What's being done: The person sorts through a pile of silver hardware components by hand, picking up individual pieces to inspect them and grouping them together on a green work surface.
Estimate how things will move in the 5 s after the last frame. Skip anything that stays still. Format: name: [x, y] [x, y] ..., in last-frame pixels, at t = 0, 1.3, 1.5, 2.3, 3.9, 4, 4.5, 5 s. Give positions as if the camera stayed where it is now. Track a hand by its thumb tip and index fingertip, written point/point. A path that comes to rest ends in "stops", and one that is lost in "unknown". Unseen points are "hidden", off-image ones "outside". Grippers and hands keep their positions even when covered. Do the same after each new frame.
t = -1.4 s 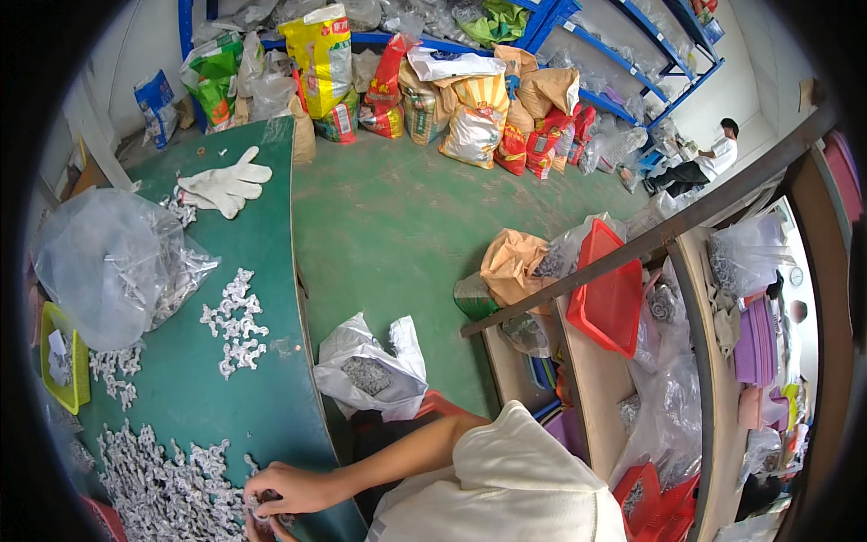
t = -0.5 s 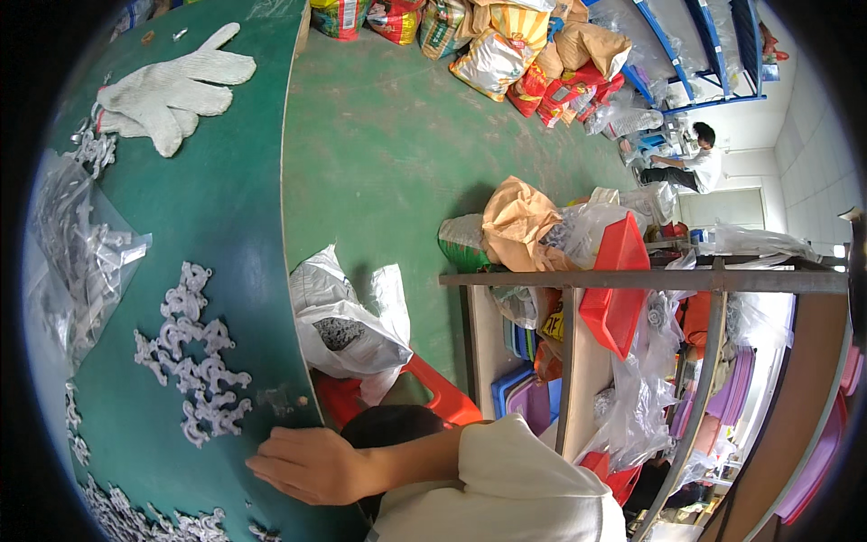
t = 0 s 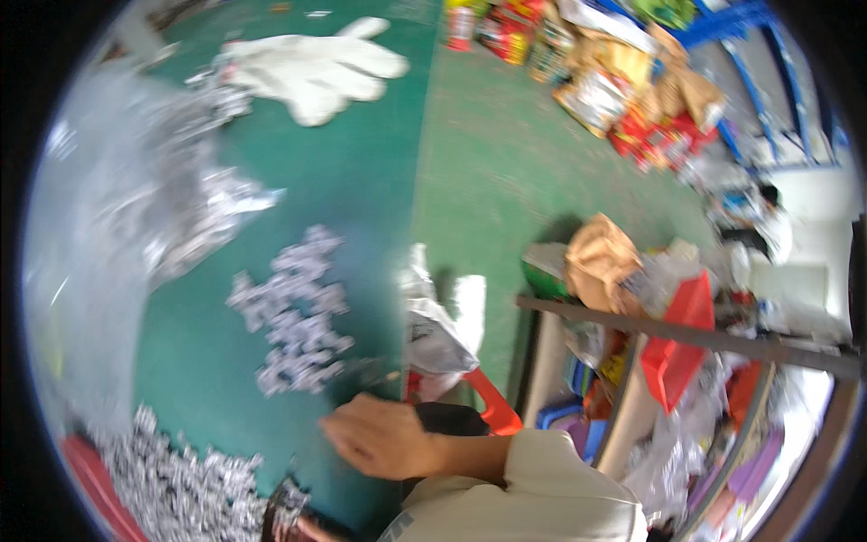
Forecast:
silver metal bracket: hidden [294, 514] [294, 514] [294, 514] [294, 514] [294, 514] [294, 514] [294, 487]
left hand: [297, 520]/[269, 519] outside outside outside outside outside outside outside
right hand: [340, 435]/[328, 419] outside outside outside outside outside outside [306, 471]/[293, 469]

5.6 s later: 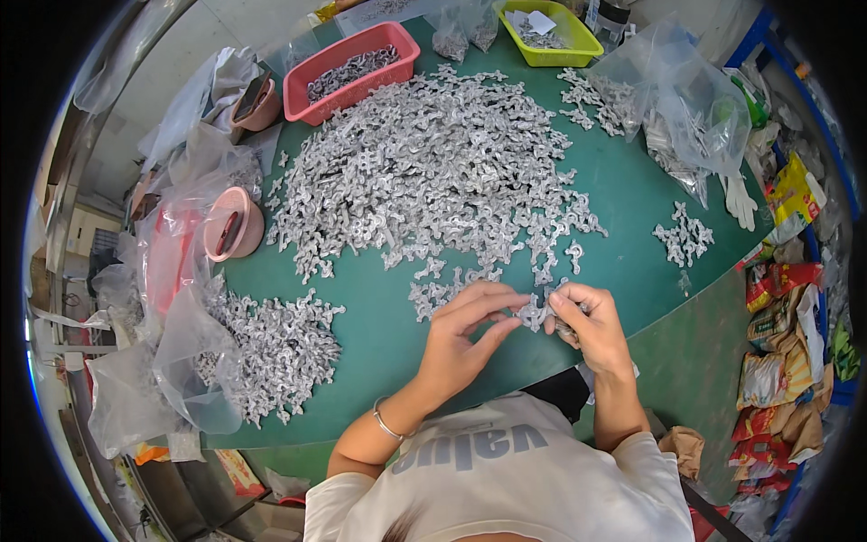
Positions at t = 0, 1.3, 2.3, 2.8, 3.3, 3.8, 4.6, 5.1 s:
small bunch of silver metal parts: [569, 335] [560, 360] [596, 271] [562, 323] [572, 337] [574, 362] [575, 349] [617, 303]
silver metal bracket: [535, 314] [534, 331] [355, 350] stops
silver metal bracket: [574, 256] [574, 256] [577, 253] [510, 322] [512, 331] [511, 333] [520, 345] [610, 290]
left hand: [512, 323]/[523, 298] [509, 315]/[516, 326] [338, 325]/[334, 324] [493, 332]/[496, 307] [492, 332]/[500, 318] [494, 339]/[499, 320] [500, 348]/[505, 327] [517, 350]/[528, 325]
right hand: [553, 296]/[549, 316] [566, 319]/[542, 344] [582, 259]/[587, 263] [535, 313]/[533, 324] [535, 329]/[536, 325] [530, 342]/[535, 328] [533, 345]/[542, 331] [618, 277]/[609, 279]

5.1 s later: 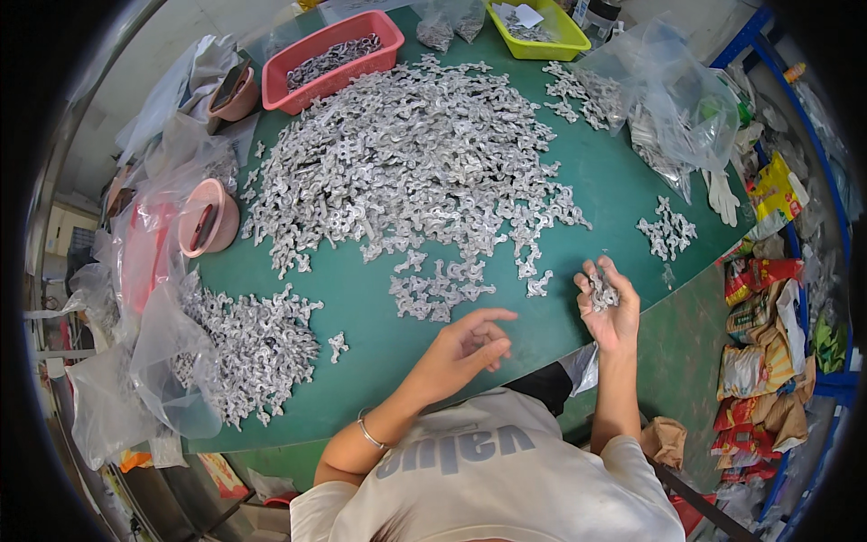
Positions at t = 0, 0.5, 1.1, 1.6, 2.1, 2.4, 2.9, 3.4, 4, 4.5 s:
small bunch of silver metal parts: [604, 297] [579, 297] [574, 336] [554, 344] [545, 346] [574, 346] [579, 363] [579, 372] [582, 379] [588, 294]
silver metal bracket: [539, 283] [540, 281] [513, 328] [512, 331] [520, 334] [536, 333] [543, 343] [547, 350] [550, 357] [410, 328]
left hand: [505, 345]/[515, 318] [496, 341]/[498, 307] [495, 335]/[501, 314] [487, 313]/[496, 337] [498, 324]/[503, 339] [518, 310]/[524, 327] [534, 306]/[535, 329] [543, 308]/[540, 340] [547, 314]/[545, 344] [394, 309]/[392, 323]
right hand: [605, 271]/[596, 272] [555, 289]/[557, 285] [541, 317]/[531, 335] [551, 313]/[525, 345] [561, 318]/[531, 322] [580, 358]/[553, 326] [584, 388]/[565, 337] [585, 398]/[573, 341] [580, 411]/[579, 349] [562, 274]/[557, 274]

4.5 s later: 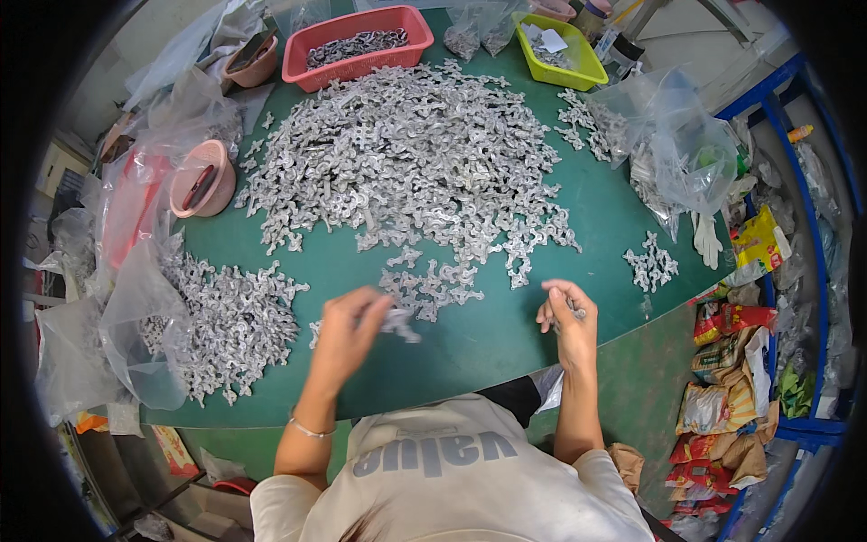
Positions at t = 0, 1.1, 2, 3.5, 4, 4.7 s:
small bunch of silver metal parts: [573, 312] [515, 355] [521, 346] [548, 305] [538, 313] [521, 326]
silver metal bracket: [519, 275] [479, 326] [487, 328] hidden hidden hidden
silver metal bracket: hidden [517, 254] [517, 254] [517, 254] [518, 249] [485, 307]
left hand: [385, 301]/[380, 315] [449, 331]/[461, 309] [448, 330]/[455, 331] [423, 323]/[431, 298] [425, 321]/[426, 297] [459, 319]/[468, 290]
right hand: [551, 290]/[545, 289] [499, 324]/[477, 325] [513, 319]/[502, 326] [564, 270]/[554, 266] [509, 262]/[525, 256] [502, 308]/[493, 307]

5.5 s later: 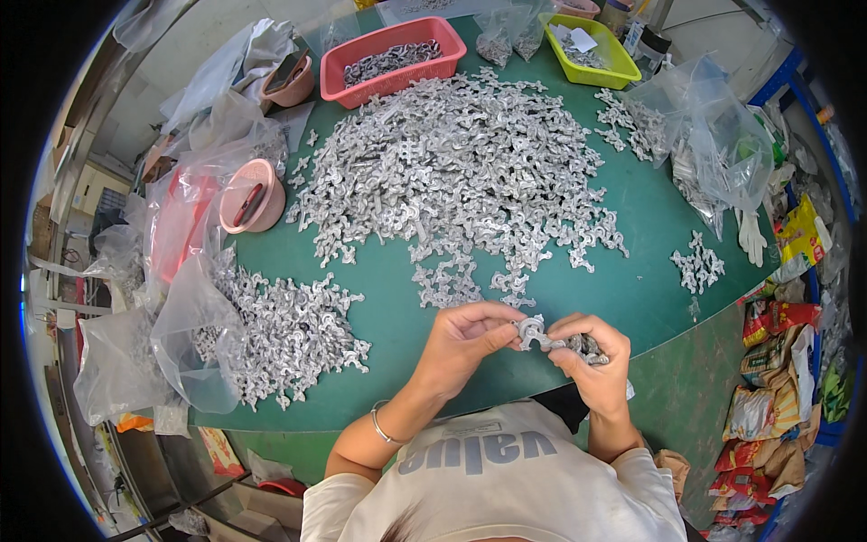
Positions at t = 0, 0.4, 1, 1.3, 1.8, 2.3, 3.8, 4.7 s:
small bunch of silver metal parts: [587, 348] [611, 281] [590, 318] [584, 330] [577, 343] [584, 347] [586, 340] [585, 338]
silver metal bracket: [534, 333] [379, 342] hidden hidden hidden hidden hidden hidden
silver metal bracket: [580, 259] [580, 259] [544, 303] [533, 326] [530, 332] [533, 336] hidden hidden
left hand: [511, 331]/[518, 317] [375, 334]/[380, 331] [494, 333]/[500, 303] [511, 335]/[520, 315] [507, 323]/[512, 332] [510, 324]/[515, 335] [514, 341]/[521, 323] [509, 331]/[514, 349]
right hand: [547, 352]/[554, 337] [592, 279]/[602, 267] [568, 303]/[567, 305] [560, 319]/[556, 316] [559, 327]/[556, 335] [562, 337]/[559, 338] [549, 337]/[557, 322] [561, 326]/[558, 338]

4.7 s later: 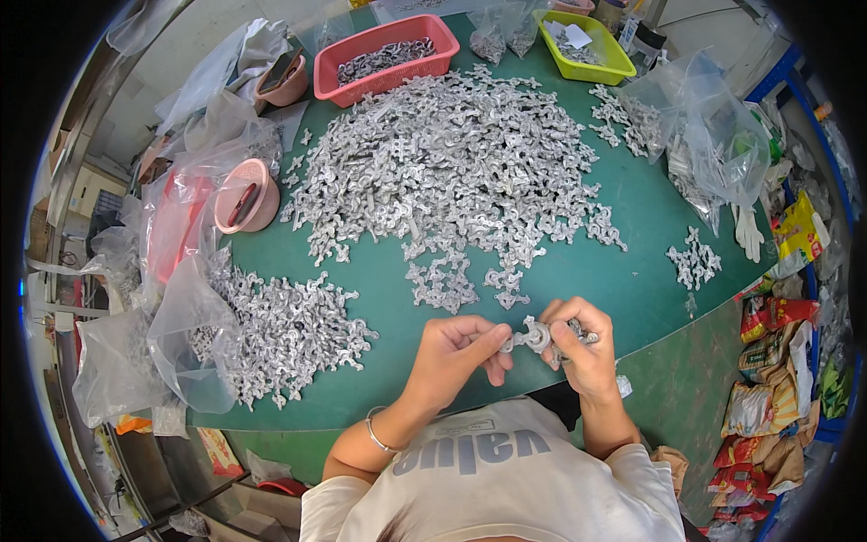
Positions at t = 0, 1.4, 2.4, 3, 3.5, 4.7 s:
small bunch of silver metal parts: [578, 335] [633, 270] [581, 344] [583, 350] [587, 367] [584, 372]
silver metal bracket: [530, 336] [360, 335] hidden hidden hidden hidden
silver metal bracket: [614, 238] [609, 254] [529, 335] [531, 340] [549, 347] [572, 330]
left hand: [501, 328]/[507, 347] [365, 333]/[358, 324] [507, 330]/[512, 331] [509, 327]/[515, 331] [535, 325]/[540, 334] [505, 443]/[534, 397]
right hand: [554, 323]/[551, 335] [617, 261]/[620, 256] [548, 338]/[550, 337] [545, 351]/[553, 345] [549, 378]/[571, 356] [586, 341]/[581, 326]

